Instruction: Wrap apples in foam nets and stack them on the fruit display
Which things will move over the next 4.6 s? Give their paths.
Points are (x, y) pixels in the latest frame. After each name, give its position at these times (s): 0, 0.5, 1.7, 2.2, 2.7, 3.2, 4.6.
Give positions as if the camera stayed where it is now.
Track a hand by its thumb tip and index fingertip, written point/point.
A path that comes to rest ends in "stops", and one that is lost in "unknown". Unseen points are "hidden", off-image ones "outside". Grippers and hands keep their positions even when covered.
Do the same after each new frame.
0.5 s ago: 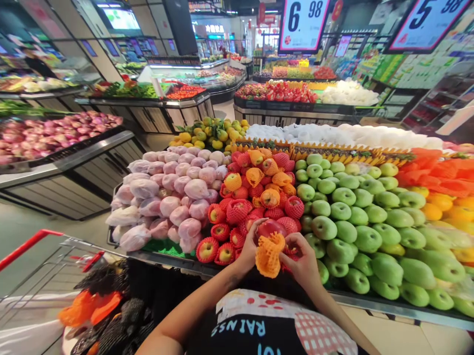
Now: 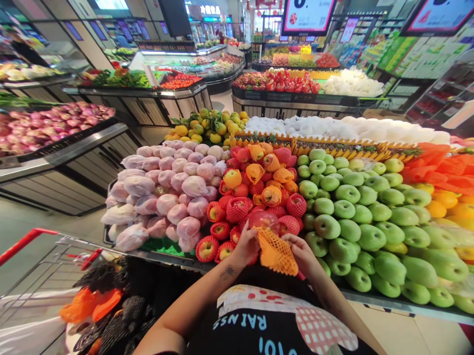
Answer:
orange foam net: (277, 252) (281, 243) (279, 235) (288, 235) (290, 236) (291, 239) (277, 244)
red apple: (269, 234) (267, 233) (267, 228) (279, 228) (284, 230) (286, 232) (278, 243)
right hand: (292, 248)/(285, 245) (286, 225)/(287, 226) (280, 250)/(282, 236) (279, 249)/(293, 232) (281, 246)/(295, 232) (281, 250)/(294, 235) (279, 255)/(282, 232)

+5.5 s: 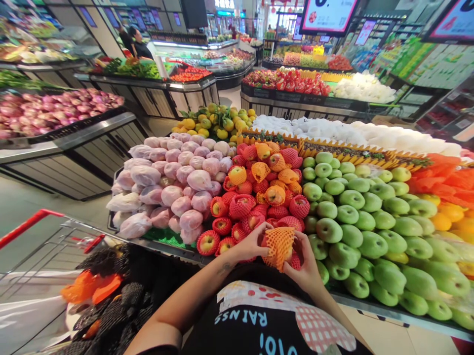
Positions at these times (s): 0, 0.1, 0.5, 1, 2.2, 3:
orange foam net: (278, 247) (277, 246) (278, 233) (276, 227) (279, 231) (287, 237)
red apple: (278, 244) (277, 243) (281, 233) (280, 229) (279, 234) (285, 238)
left hand: (275, 256)/(273, 233) (274, 253)/(272, 232) (267, 230)/(276, 226) (269, 239)/(269, 217) (280, 251)/(275, 226) (276, 270)/(281, 221)
right hand: (282, 259)/(290, 233) (281, 258)/(289, 232) (288, 249)/(296, 233) (285, 247)/(299, 236) (296, 249)/(292, 244) (281, 250)/(287, 234)

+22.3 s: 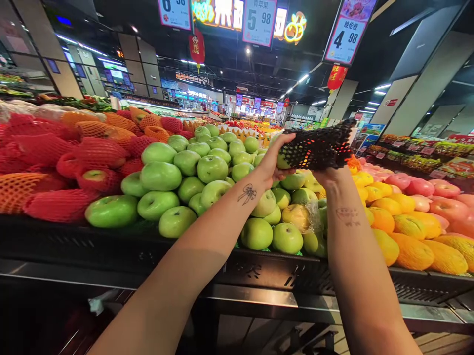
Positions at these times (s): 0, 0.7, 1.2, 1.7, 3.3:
black foam net: (318, 149) (318, 146) (307, 152) (310, 147) (291, 148)
green apple: (290, 157) (296, 153) (295, 153) (301, 147) (291, 151)
left hand: (300, 133)/(304, 154) (294, 121)/(301, 143) (281, 120)/(291, 148) (302, 134)/(286, 140) (271, 126)/(283, 140)
right hand: (318, 134)/(313, 142) (346, 123)/(307, 127) (302, 150)/(297, 151) (304, 148)/(300, 141) (305, 130)/(289, 140)

